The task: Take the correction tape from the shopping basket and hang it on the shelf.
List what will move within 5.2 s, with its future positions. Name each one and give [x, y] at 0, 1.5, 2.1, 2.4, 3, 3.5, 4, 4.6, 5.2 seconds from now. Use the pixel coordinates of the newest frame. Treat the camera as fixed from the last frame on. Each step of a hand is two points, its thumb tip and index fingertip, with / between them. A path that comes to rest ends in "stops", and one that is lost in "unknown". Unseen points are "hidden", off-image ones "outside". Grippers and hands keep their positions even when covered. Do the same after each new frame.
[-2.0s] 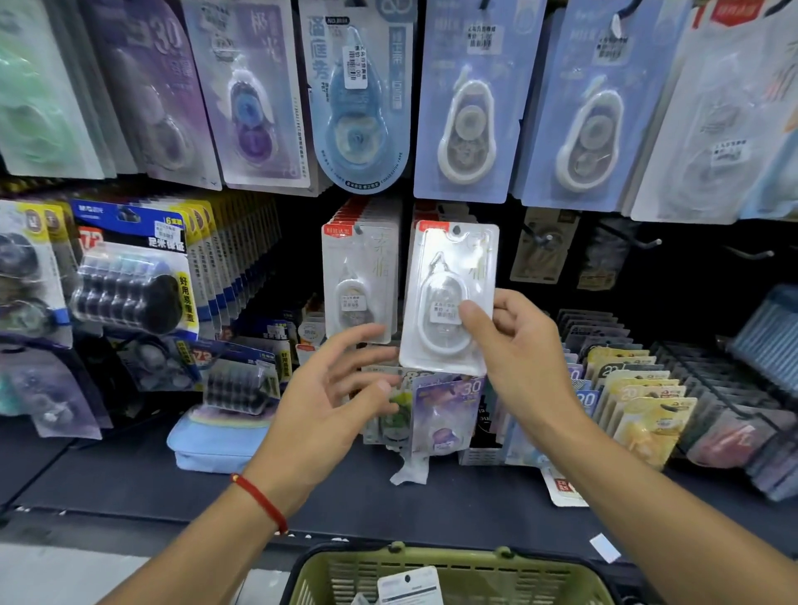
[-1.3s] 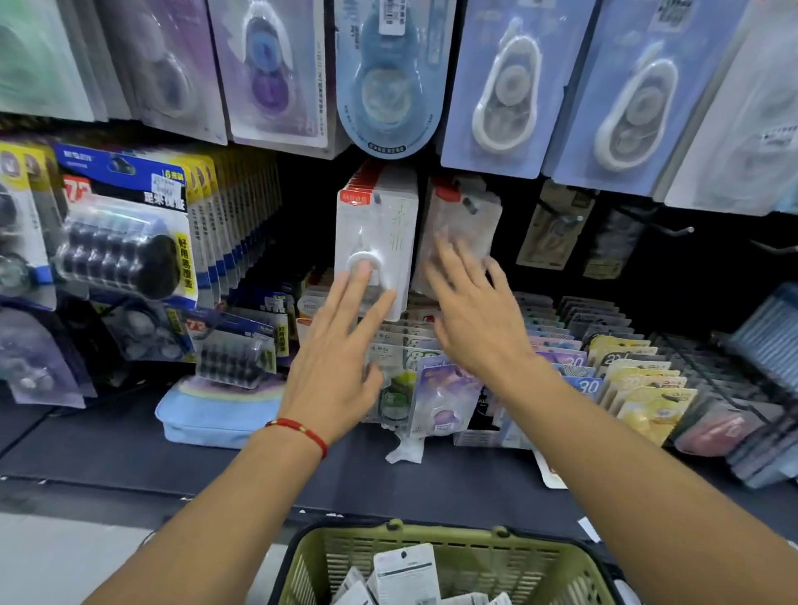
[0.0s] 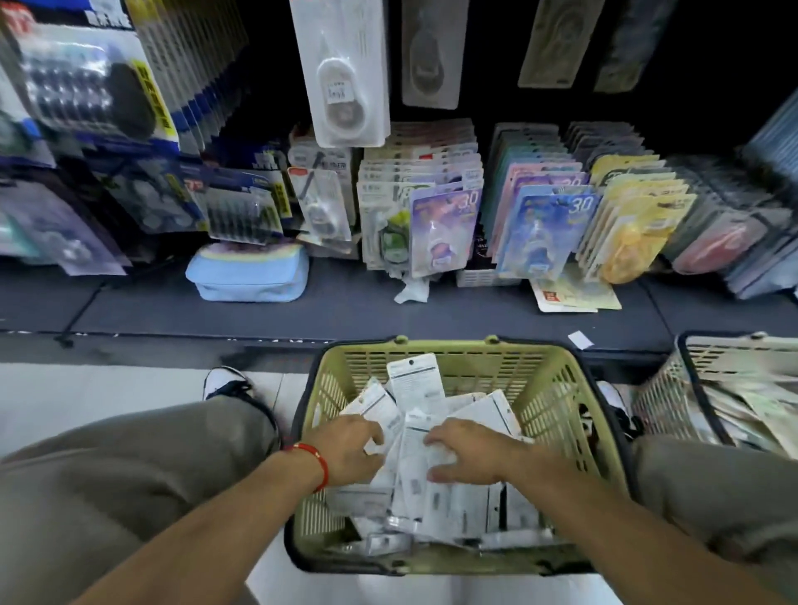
white correction tape pack: hidden hidden hidden [442, 485] [448, 474] [431, 425] [429, 424] [422, 214] [435, 46]
white correction tape pack: [424, 472] [409, 393] [424, 399] [427, 401] [394, 413] [394, 411] [406, 379] [370, 190] [334, 132]
white correction tape pack: [372, 418] [377, 382] [413, 408] [406, 408] hidden hidden hidden hidden [281, 87]
left hand: [385, 457]/[381, 440] [379, 346]/[397, 362] [412, 365]/[430, 397] [423, 399]/[411, 384] [405, 421]/[388, 394] [405, 425]/[399, 394] [417, 384]/[434, 393] [419, 199]/[412, 184] [323, 105]/[317, 99]
right hand: [428, 471]/[428, 437] [406, 404]/[417, 382] [404, 408]/[411, 374] [429, 416]/[432, 375] [480, 476]/[490, 459] [449, 442]/[442, 409] [437, 373]/[452, 376] [425, 227]/[437, 221] [444, 60]/[460, 39]

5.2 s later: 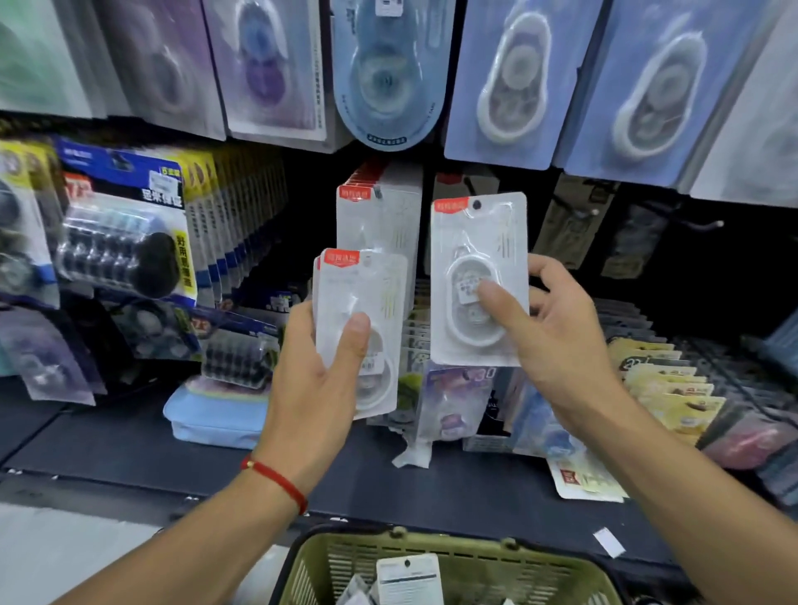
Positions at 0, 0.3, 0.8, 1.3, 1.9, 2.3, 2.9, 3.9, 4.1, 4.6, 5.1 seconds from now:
white correction tape pack: [479, 278] [481, 275] [473, 231] [473, 231] hidden hidden hidden hidden hidden hidden hidden
white correction tape pack: [362, 331] [366, 333] [422, 333] [489, 274] [483, 231] hidden hidden hidden hidden hidden hidden
white correction tape pack: [317, 299] [313, 302] [353, 314] [368, 330] [432, 311] [481, 271] [463, 250] [462, 316] stops
left hand: [357, 312]/[349, 299] [363, 314]/[345, 304] [413, 326]/[367, 313] [371, 355]/[350, 310] [410, 355]/[383, 291] [423, 380]/[409, 302] [380, 372]/[388, 291] [386, 489]/[422, 449] outside outside outside/[373, 581]
right hand: [483, 280]/[497, 260] [494, 267]/[507, 258] [430, 355]/[425, 329] [503, 269]/[501, 258] [437, 346]/[442, 333] [490, 294]/[486, 287] [448, 328]/[445, 275] [494, 424]/[487, 427] outside outside outside

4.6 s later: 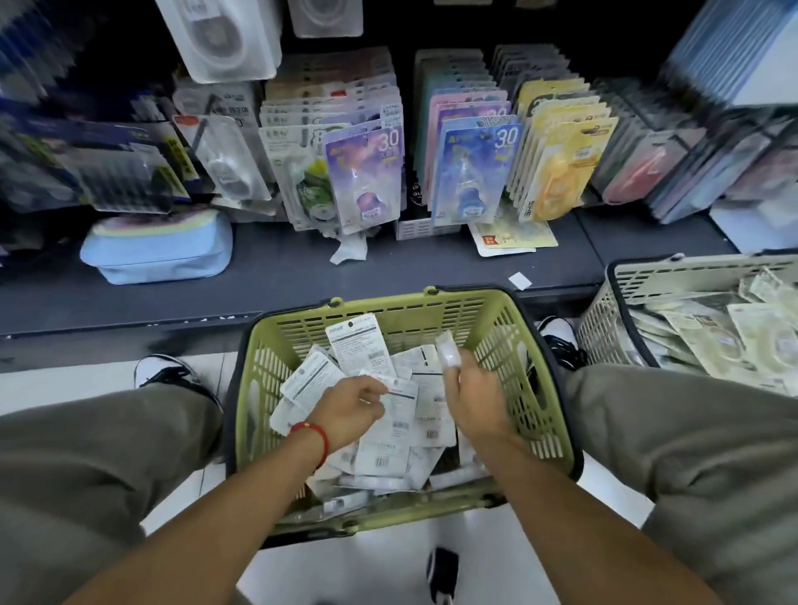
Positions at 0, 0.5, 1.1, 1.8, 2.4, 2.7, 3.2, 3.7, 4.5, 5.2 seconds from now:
white correction tape pack: [387, 424] [323, 344] [321, 385] [255, 368] [254, 376] [231, 365] [219, 300] [95, 79] [41, 21] [149, 56]
white correction tape pack: hidden [386, 426] [411, 394] [292, 381] [275, 386] [252, 376] [247, 318] [137, 111] [93, 58] [199, 87]
white correction tape pack: hidden hidden hidden [368, 405] [314, 382] [290, 384] [291, 312] [203, 98] [170, 53] [270, 48]
white correction tape pack: hidden hidden hidden hidden [352, 350] [352, 360] [317, 278] [310, 80] outside outside
left hand: [377, 408]/[387, 399] [336, 349]/[318, 334] [322, 371]/[313, 358] [302, 373]/[273, 348] [313, 380]/[287, 350] [296, 379]/[260, 357] [303, 312]/[268, 281] [202, 97]/[156, 46] [193, 67]/outside [253, 98]/[214, 35]
right hand: [453, 363]/[455, 360] [385, 400]/[406, 391] [432, 373]/[421, 378] [367, 401]/[379, 392] [355, 347]/[362, 339] [371, 364]/[373, 354] [357, 301]/[324, 266] [305, 85]/[350, 36] outside [278, 58]/[301, 44]

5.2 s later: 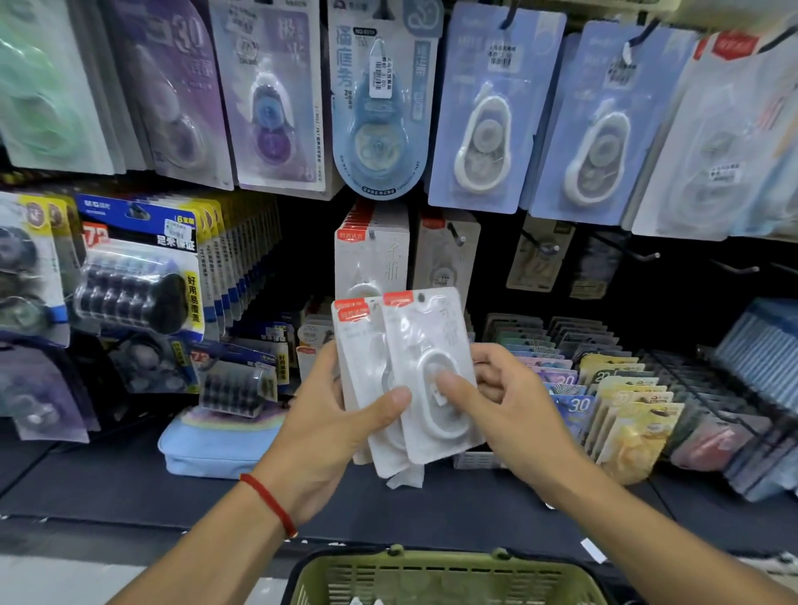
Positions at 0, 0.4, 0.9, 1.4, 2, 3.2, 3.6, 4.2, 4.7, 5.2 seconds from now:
white correction tape pack: [342, 362] [314, 351] [299, 347] [337, 361] [353, 358] [460, 303] [450, 286] [447, 283] [459, 337] [459, 337]
white correction tape pack: [365, 380] [366, 369] [358, 362] [399, 359] [466, 305] hidden hidden hidden hidden hidden
white correction tape pack: [433, 372] [466, 303] [474, 305] [456, 272] hidden hidden hidden hidden hidden hidden
left hand: [411, 402]/[380, 340] [379, 388]/[351, 336] [371, 381]/[337, 328] [411, 384]/[366, 340] [369, 381]/[342, 336] [408, 398]/[401, 335] [367, 383]/[382, 319] [357, 416]/[382, 347] outside outside
right hand: [433, 374]/[444, 357] [472, 299]/[482, 295] [483, 299]/[486, 305] [417, 398]/[418, 377] [470, 326]/[480, 319] [473, 319]/[468, 317] [462, 341]/[484, 300] [449, 354]/[429, 304] outside outside

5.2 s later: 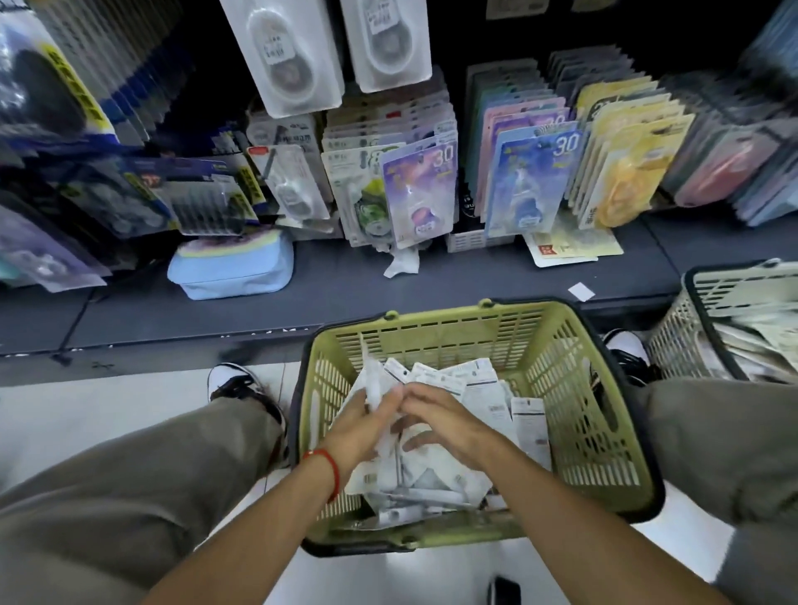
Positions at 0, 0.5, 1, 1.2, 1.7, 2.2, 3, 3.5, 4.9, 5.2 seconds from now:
white correction tape pack: [531, 433] [531, 433] [531, 433] [523, 421] [490, 370] [353, 179] outside outside hidden hidden
white correction tape pack: hidden [420, 413] [387, 394] [397, 401] [400, 385] [301, 211] [258, 48] [312, 46] outside outside
white correction tape pack: [377, 402] [376, 393] [362, 395] [369, 398] [372, 384] [264, 208] [184, 30] [226, 53] outside outside
left hand: [404, 384]/[387, 387] [384, 408]/[383, 389] [402, 410]/[389, 383] [410, 424]/[396, 391] [413, 400]/[400, 373] [352, 237]/[342, 193] [288, 89]/[252, 49] [311, 98]/[300, 69] [402, 112]/[390, 43] [389, 107]/outside
right hand: [391, 402]/[383, 406] [431, 416]/[438, 422] [435, 381]/[424, 382] [497, 428]/[524, 391] [504, 362]/[494, 356] [389, 189]/[393, 193] outside [323, 46]/[342, 35] [453, 12]/[453, 15] outside

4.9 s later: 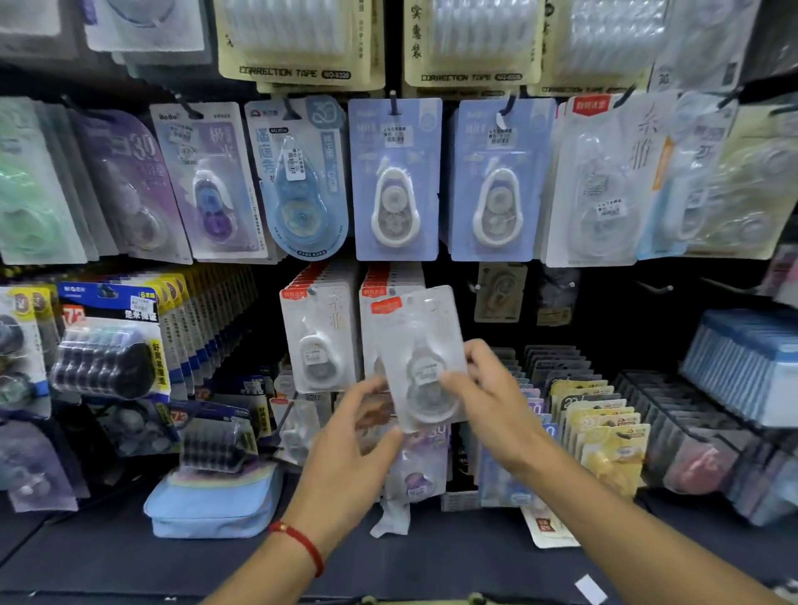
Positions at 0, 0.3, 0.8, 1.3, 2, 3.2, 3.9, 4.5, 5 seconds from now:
white correction tape pack: [377, 312] [396, 331] [394, 332] [392, 331] [394, 341] stops
white correction tape pack: [421, 358] [491, 343] [488, 346] [471, 343] stops
bunch of white correction tape packs: hidden hidden hidden hidden hidden outside outside outside [354, 582]
white correction tape pack: hidden hidden hidden hidden hidden hidden outside outside [425, 572]
left hand: [399, 424]/[395, 379] [391, 406]/[410, 339] [382, 416]/[413, 341] [379, 417]/[411, 342] outside outside outside outside [384, 596]/[367, 527]
right hand: [440, 371]/[441, 367] [507, 345]/[509, 341] [503, 346]/[505, 344] [485, 348]/[485, 348] outside outside outside outside [424, 583]/[460, 547]

